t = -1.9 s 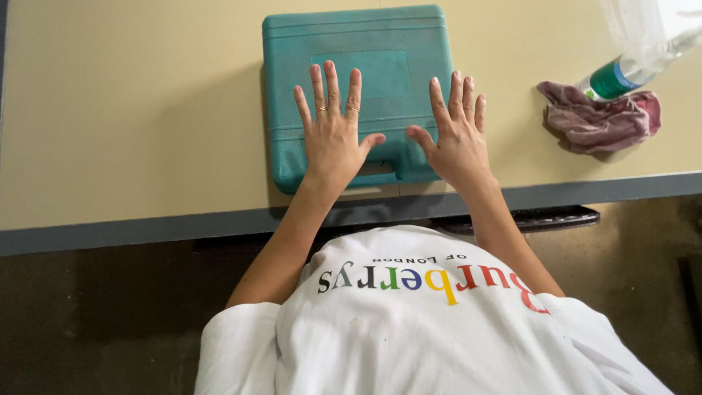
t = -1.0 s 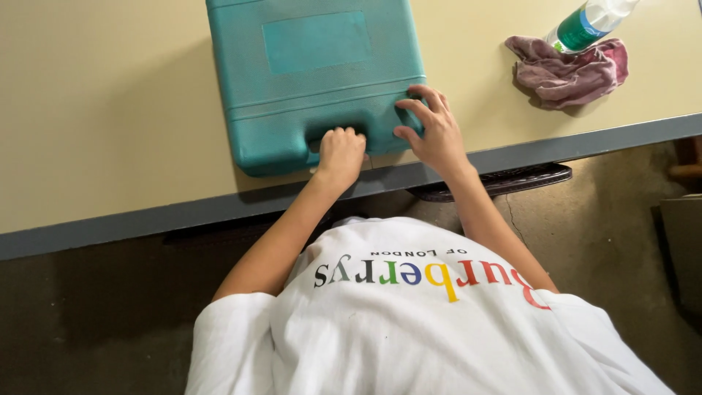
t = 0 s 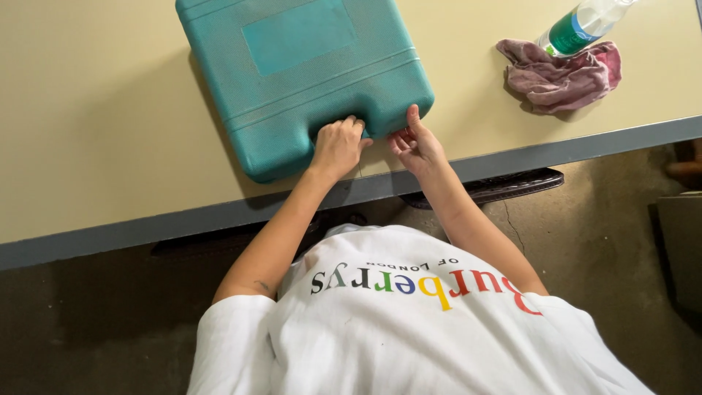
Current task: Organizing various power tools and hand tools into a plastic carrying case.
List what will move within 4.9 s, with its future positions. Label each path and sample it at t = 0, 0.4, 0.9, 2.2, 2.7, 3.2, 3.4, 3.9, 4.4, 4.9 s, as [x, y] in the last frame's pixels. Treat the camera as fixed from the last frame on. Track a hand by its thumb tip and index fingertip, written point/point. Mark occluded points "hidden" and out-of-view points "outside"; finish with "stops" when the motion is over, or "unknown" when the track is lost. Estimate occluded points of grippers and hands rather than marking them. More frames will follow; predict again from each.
teal plastic tool case: [305, 68] [305, 67] [300, 51] [320, 33] [332, 40] [425, 55] [434, 64] [311, 92] [245, 110] [273, 105]
left hand: [372, 141]/[359, 133] [371, 137]/[360, 125] [297, 122]/[296, 125] [318, 143]/[283, 133] [325, 100]/[318, 81] [388, 203]/[387, 79] [351, 168]/[346, 92] [223, 94]/[196, 85] [122, 180]/[138, 170] [228, 174]/[225, 168]
right hand: [416, 107]/[405, 118] [418, 105]/[402, 117] [392, 102]/[379, 123] [426, 103]/[417, 105] [489, 75]/[453, 62] outside [573, 16]/outside [344, 16]/outside [304, 155]/[299, 119] [333, 126]/[322, 95]

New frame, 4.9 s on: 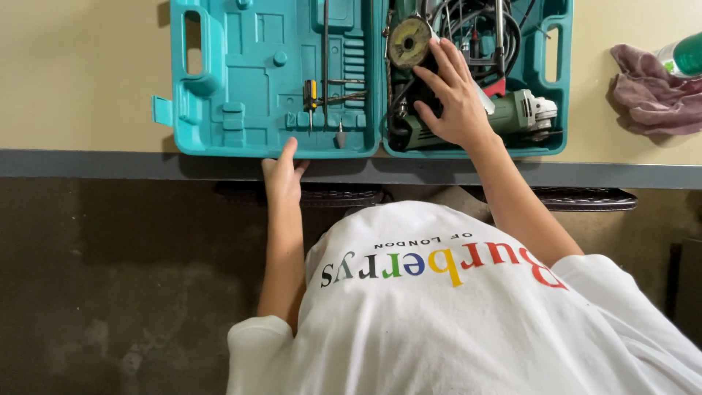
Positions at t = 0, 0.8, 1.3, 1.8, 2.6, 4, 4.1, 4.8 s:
teal plastic tool case: [373, 71] [375, 47] stops
clear spray bottle: [684, 57] [684, 57] [684, 57] [684, 57] [603, 127] [515, 95] [499, 92] [456, 60]
pink cloth rag: [658, 97] [658, 97] [658, 97] [520, 92] [565, 135] [511, 95] [489, 87] [425, 66]
left hand: [291, 141]/[287, 136] [501, 115]/[496, 113] [581, 150]/[573, 145] [541, 138]/[517, 81] [541, 132]/[520, 111] [516, 135]/[487, 77] [494, 134]/[470, 72] [430, 121]/[401, 55]
right hand: [418, 103]/[416, 69] [512, 146]/[516, 125] [612, 145]/[606, 136] [558, 72]/[617, 46] [610, 144]/[675, 112] [504, 132]/[527, 64] [485, 128]/[508, 59] [421, 104]/[450, 44]

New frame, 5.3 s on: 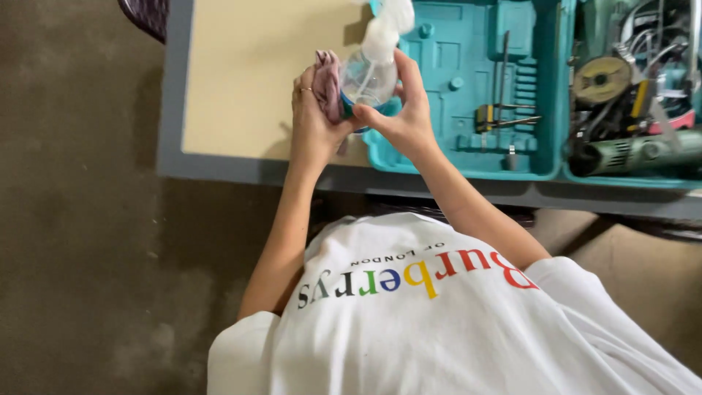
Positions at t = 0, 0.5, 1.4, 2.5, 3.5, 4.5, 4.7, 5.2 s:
clear spray bottle: [370, 75] [319, 100] outside stops
pink cloth rag: [328, 86] [292, 108] [384, 16] stops
small hacksaw with red handle: [678, 82] [678, 82] [678, 82] [678, 82] [567, 0] [588, 23] [606, 27] [593, 48]
large yellow and black screwdriver: [639, 101] hidden hidden hidden [469, 32] [489, 10] [522, 5] [530, 24]
left hand: [363, 118]/[319, 63] [341, 126]/[300, 82] [410, 172]/[404, 169] [480, 103]/[471, 78] [455, 46]/[428, 30] [491, 6]/[480, 15] outside/[506, 7] [508, 39]/[493, 35]
right hand: [356, 111]/[387, 49] [336, 118]/[364, 82] [428, 167]/[425, 164] [517, 111]/[512, 105] outside [595, 8]/[586, 13] [628, 12]/[617, 18] [611, 57]/[606, 60]

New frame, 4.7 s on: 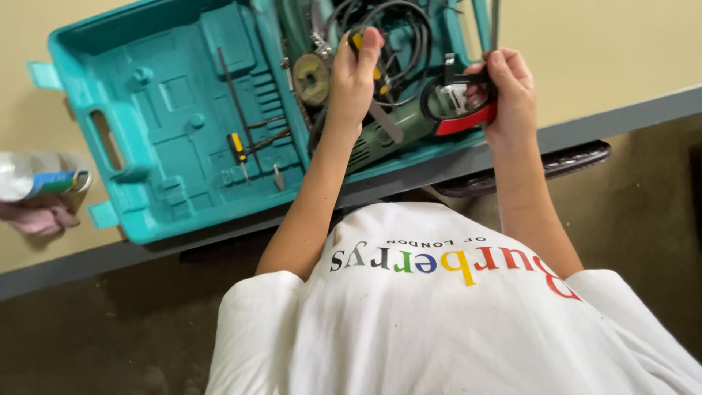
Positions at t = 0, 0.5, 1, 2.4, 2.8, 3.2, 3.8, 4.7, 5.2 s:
small hacksaw with red handle: [469, 75] [477, 84] [467, 80] [581, 30] stops
large yellow and black screwdriver: [370, 64] [401, 72] [434, 72] [526, 48] stops
flat serrated saw blade: [378, 115] [378, 115] [378, 115] [378, 115] [314, 59] [312, 71] [313, 71] [515, 29] [496, 14]
thin metal rod blade: hidden hidden hidden hidden hidden hidden [354, 55] outside outside
left hand: [369, 37]/[377, 51] [391, 80]/[376, 76] [410, 96]/[389, 69] [381, 99]/[375, 92] [358, 87]/[331, 69] [329, 103]/[319, 77] [337, 91]/[318, 92] [502, 29]/[497, 37] [465, 37]/[459, 44]
right hand: [498, 51]/[491, 56] [503, 87]/[500, 89] [482, 87]/[488, 84] [397, 113]/[396, 70] [365, 82]/[361, 71] [351, 75]/[361, 71] [368, 64]/[372, 71] [515, 30]/[513, 28] [466, 53]/[469, 54]

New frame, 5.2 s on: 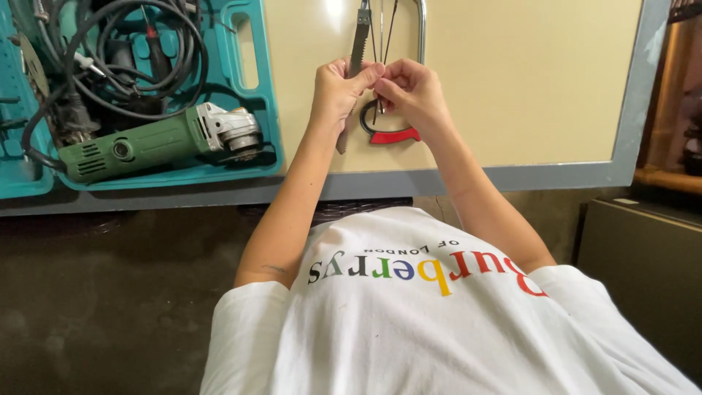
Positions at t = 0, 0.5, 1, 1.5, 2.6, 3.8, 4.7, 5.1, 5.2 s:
large yellow and black screwdriver: [334, 111] [334, 111] [334, 111] [353, 111] [495, 92] [495, 92] [495, 92] [495, 92] hidden
flat serrated saw blade: [356, 60] [323, 62] [332, 50] [381, 73] [505, 56] [505, 56] hidden hidden hidden
thin metal rod blade: [387, 49] [349, 60] [356, 83] [533, 58] [533, 58] [533, 58] hidden hidden hidden
worn yellow grinding disc: [33, 68] [33, 68] [33, 68] [33, 68] [33, 68] [320, 41] [374, 46] [383, 52] [383, 50]
small yellow and black screwdriver: outside outside outside outside outside outside [322, 92] [313, 72] [311, 67]
long black hex key: outside outside outside outside outside outside [323, 49] [326, 45] [333, 45]
left hand: [379, 64]/[375, 69] [353, 79]/[332, 79] [345, 55]/[341, 56] [361, 77]/[348, 67] [345, 83]/[340, 86] [305, 100]/[303, 101] [340, 95]/[331, 82] [336, 68]/[325, 66] [330, 69]/[319, 64]
right hand: [379, 80]/[382, 81] [368, 86]/[374, 78] [383, 76]/[382, 67] [388, 84]/[394, 72] [386, 82]/[377, 83] [356, 41]/[362, 44] [412, 51]/[417, 42] stops

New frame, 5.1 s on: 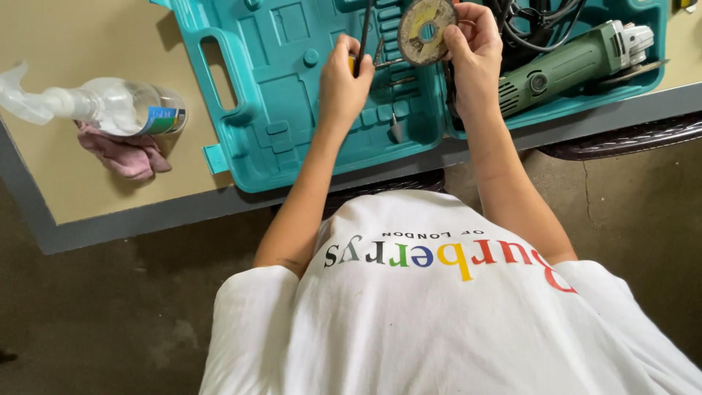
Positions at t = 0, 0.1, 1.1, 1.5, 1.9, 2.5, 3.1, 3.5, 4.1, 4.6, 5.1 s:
worn yellow grinding disc: [428, 31] [429, 28] [424, 40] [426, 40] [417, 52] [391, 64] [395, 64] [390, 60] [449, 81] [611, 78] [597, 21]
long black hex key: [364, 33] [370, 32] [386, 55] [393, 76] [371, 29] [347, 29] [350, 26] [347, 25] [418, 38] [613, 37] outside
bunch of metal drill bits: [389, 65] [389, 65] [394, 85] [395, 86] [381, 58] [364, 67] [376, 66] [374, 66] [434, 80] [601, 67] [617, 19]
gray cone grinding bit: [396, 129] [396, 129] [396, 129] [396, 129] [396, 129] [396, 129] [412, 123] [408, 121] [546, 95] [690, 70] [676, 7]
left hand: [368, 53]/[356, 52] [362, 55]/[351, 52] [387, 70]/[373, 69] [386, 101]/[378, 99] [388, 51]/[387, 66] [372, 58]/[371, 69] [379, 59]/[377, 70] [377, 57]/[375, 69] [434, 72]/[430, 82] [595, 66]/[582, 79] [596, 16]/[582, 32]
right hand: [448, 26]/[454, 11] [451, 23]/[455, 9] [442, 35]/[445, 22] [444, 35]/[446, 21] [437, 46]/[441, 35] [427, 95]/[431, 87] [408, 131]/[417, 116] [400, 132]/[410, 116] [527, 100]/[533, 81] [658, 64]/[647, 57] [632, 7]/outside

